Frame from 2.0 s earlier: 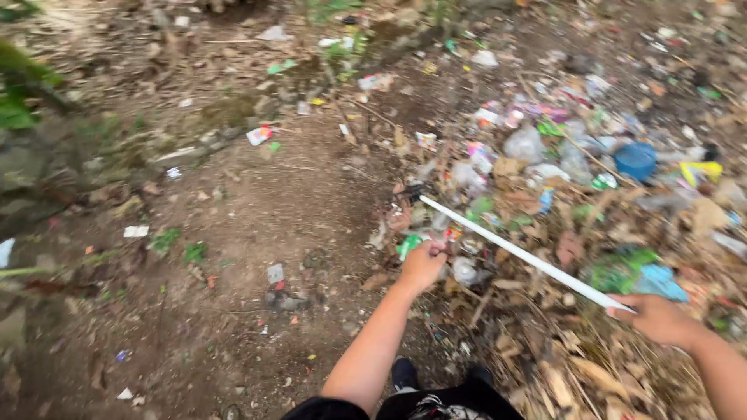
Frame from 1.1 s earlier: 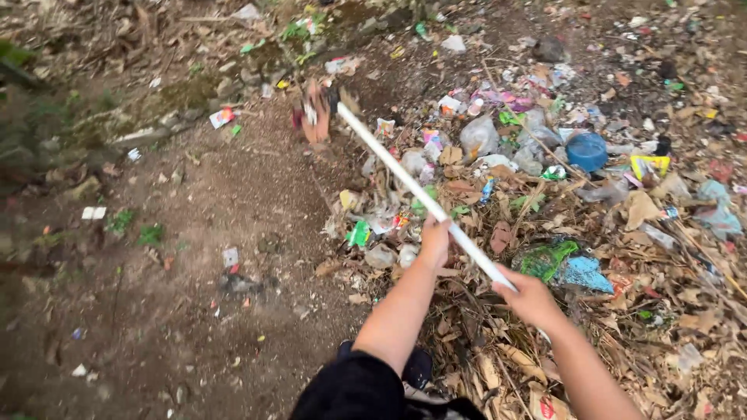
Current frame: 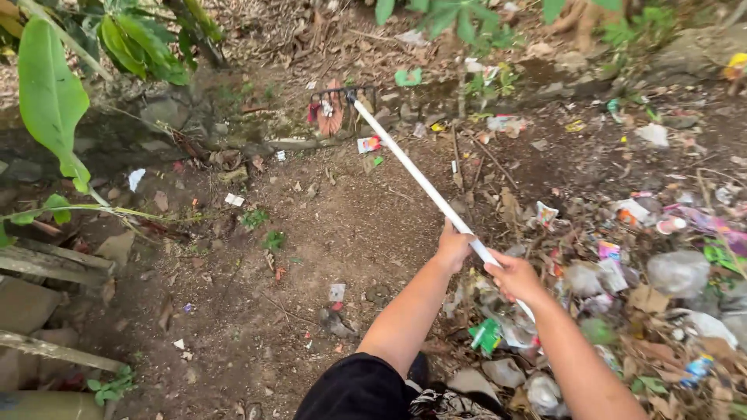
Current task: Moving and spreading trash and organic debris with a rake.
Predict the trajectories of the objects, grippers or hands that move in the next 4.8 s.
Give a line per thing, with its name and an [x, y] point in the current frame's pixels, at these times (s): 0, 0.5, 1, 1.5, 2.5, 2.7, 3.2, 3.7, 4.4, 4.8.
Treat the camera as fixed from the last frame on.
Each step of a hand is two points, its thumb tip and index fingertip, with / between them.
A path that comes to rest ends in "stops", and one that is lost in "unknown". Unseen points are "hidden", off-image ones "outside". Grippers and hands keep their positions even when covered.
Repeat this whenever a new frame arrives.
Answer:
white-handled rake: [427, 187] [415, 128] [405, 148] [420, 148] [447, 148] [423, 134] [423, 157] [445, 168] [478, 231] [472, 155]
white and red-orange snack wrapper: [369, 144] [369, 144] [369, 144] [369, 144] [369, 144] [369, 144] [375, 152] [382, 160] [393, 193] [402, 189]
left hand: [474, 237]/[461, 216] [453, 191]/[441, 173] [358, 179]/[340, 168] [359, 194]/[340, 185] [350, 209]/[337, 198] [355, 210]/[340, 200] [392, 209]/[378, 202] [386, 208]/[375, 200] [372, 209]/[364, 194] [381, 175]/[373, 164]
right hand: [485, 266]/[484, 248] [457, 185]/[458, 174] [423, 181]/[425, 177] [443, 181]/[444, 169] [474, 186]/[469, 168] [440, 168]/[442, 166] [434, 175]/[435, 177] [474, 189]/[476, 190] [508, 253]/[505, 254] [496, 182]/[494, 181]

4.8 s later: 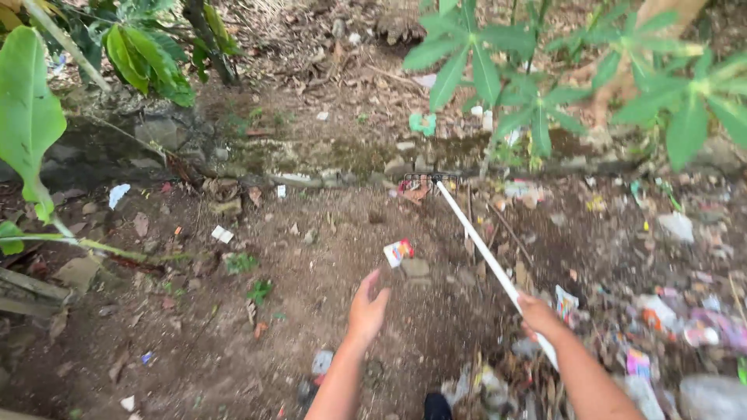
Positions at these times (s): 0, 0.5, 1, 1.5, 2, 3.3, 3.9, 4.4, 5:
white-handled rake: [490, 259] [477, 234] [489, 257] [540, 372] outside [616, 394] outside outside outside
crumpled orange and white packet: [565, 303] [565, 303] [565, 303] [565, 303] [565, 303] [565, 303] [616, 342] outside outside
left hand: [386, 292]/[377, 271] [406, 269]/[394, 254] [401, 284]/[390, 268] [391, 366]/[382, 336] [457, 405]/[446, 368] [512, 419]/[496, 383] outside outside outside
right hand: [517, 299]/[513, 294] [488, 260]/[486, 252] [519, 296]/[513, 283] [566, 413]/[562, 402] outside outside outside outside outside

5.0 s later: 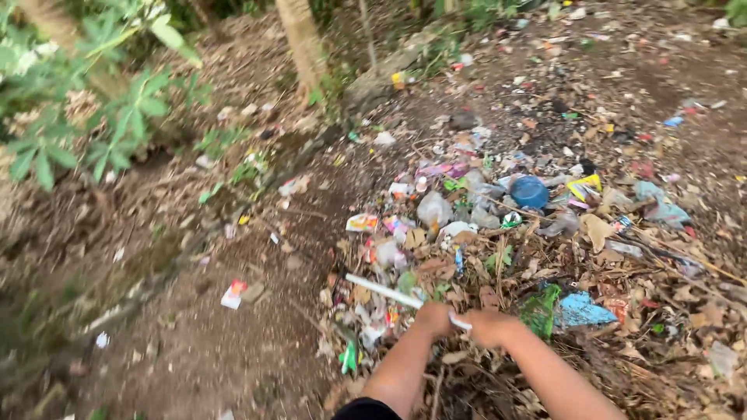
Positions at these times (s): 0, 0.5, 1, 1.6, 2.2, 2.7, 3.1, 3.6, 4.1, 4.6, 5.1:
white-handled rake: [403, 299] [398, 311] [465, 335] [544, 407] [458, 362] [334, 286] [283, 292] [342, 340] [473, 376] outside outside
green and white wrapper: [348, 357] [348, 357] [348, 357] [348, 357] [348, 357] [348, 357] [348, 357] [348, 357] [381, 385] outside [375, 418]
crumpled orange and white packet: [362, 223] [353, 223] [399, 226] hidden hidden hidden hidden hidden hidden hidden hidden
left hand: [457, 329]/[451, 321] [454, 351]/[447, 345] [528, 392]/[515, 385] outside outside/[509, 418] [392, 334]/[385, 327] [340, 325]/[338, 310] [405, 355]/[397, 351] [570, 392]/[559, 385] outside outside
right hand: [471, 333]/[449, 315] [466, 359]/[452, 340] outside/[555, 386] outside outside [421, 357]/[400, 323] [351, 341]/[339, 316] [416, 355]/[396, 342] [629, 412]/[582, 381] outside outside

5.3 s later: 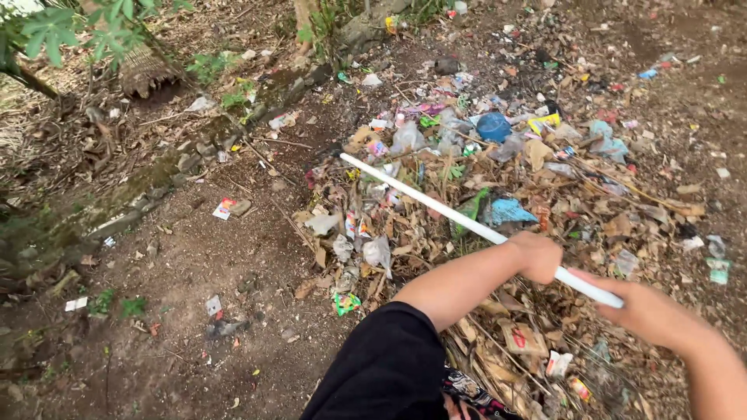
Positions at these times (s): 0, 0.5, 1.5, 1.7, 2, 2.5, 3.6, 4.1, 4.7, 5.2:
white-handled rake: [461, 218] [314, 184] [209, 176] [209, 163] [186, 145] [187, 143] [276, 166] [299, 183] [230, 151] [220, 173]
white and red-orange snack wrapper: [224, 207] [224, 207] [150, 163] [153, 154] [236, 210] stops
left hand: [542, 277]/[541, 275] [380, 210]/[379, 207] [268, 181]/[270, 181] [265, 173]/[263, 173] [237, 164]/[237, 163] [217, 165]/[219, 163] [316, 183]/[316, 181] [343, 204]/[350, 201] [268, 168]/[272, 169] [253, 190]/[255, 189]
right hand: [601, 315]/[576, 276] [399, 217]/[377, 196] [273, 170]/[256, 163] [262, 158]/[247, 152] [227, 144]/[216, 138] [204, 157]/[200, 147] [312, 172]/[310, 167] [342, 199]/[339, 188] [269, 161]/[263, 150] [252, 186]/[249, 179]

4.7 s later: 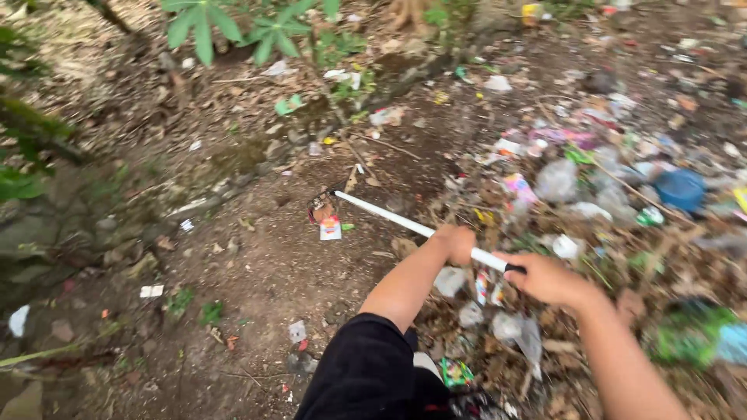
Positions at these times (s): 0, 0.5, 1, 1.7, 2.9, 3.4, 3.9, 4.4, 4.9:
white-handled rake: [418, 229] [361, 223] [412, 239] [577, 317] [515, 326] outside outside [610, 273] [516, 291]
white and red-orange snack wrapper: [330, 228] [330, 228] [352, 222] hidden hidden [521, 365] [547, 391] [427, 268] [427, 268]
left hand: [464, 258]/[464, 256] [399, 252]/[399, 248] [465, 266]/[463, 265] [657, 357]/[656, 351] [556, 378]/[553, 371] outside outside [642, 406]/[617, 392] [523, 369]/[521, 373]
right hand: [505, 278]/[491, 255] [416, 260]/[408, 246] [494, 278]/[478, 258] [741, 385]/[716, 359] [593, 403]/[605, 406] outside outside [627, 346]/[637, 354] [487, 314]/[487, 313]

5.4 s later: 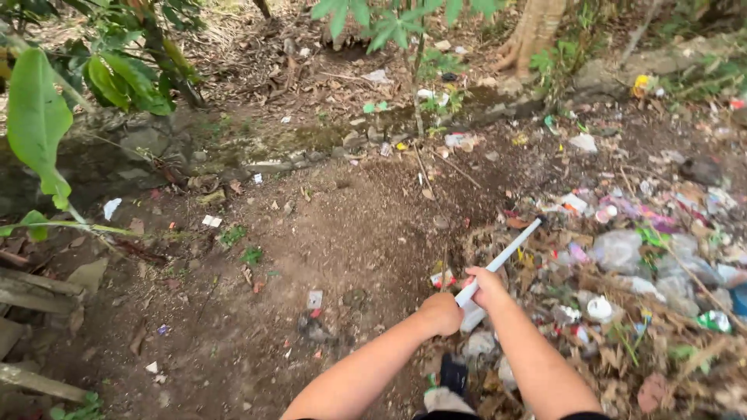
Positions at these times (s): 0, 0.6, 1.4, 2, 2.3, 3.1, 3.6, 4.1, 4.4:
white-handled rake: [500, 259] [498, 146] [485, 165] [495, 170] [525, 214] [499, 172] [513, 157] [553, 209] [575, 241]
flat red-edged packet: [460, 140] [460, 140] [462, 121] [464, 104] [463, 103] [470, 97] [474, 93] [496, 143] [511, 178]
left hand: [461, 313]/[451, 315] [479, 209]/[469, 209] [492, 202]/[484, 202] [457, 206]/[455, 209] [475, 207]/[474, 210] [427, 132]/[424, 131] [444, 135]/[440, 132] [480, 169]/[472, 165] [489, 195]/[481, 188]
right hand: [467, 266]/[474, 271] [472, 183]/[473, 185] [490, 188]/[494, 179] [521, 209]/[522, 199] [549, 246]/[549, 242] [501, 170]/[504, 170] [530, 191]/[533, 182] [589, 251]/[587, 236] [617, 288]/[614, 274]

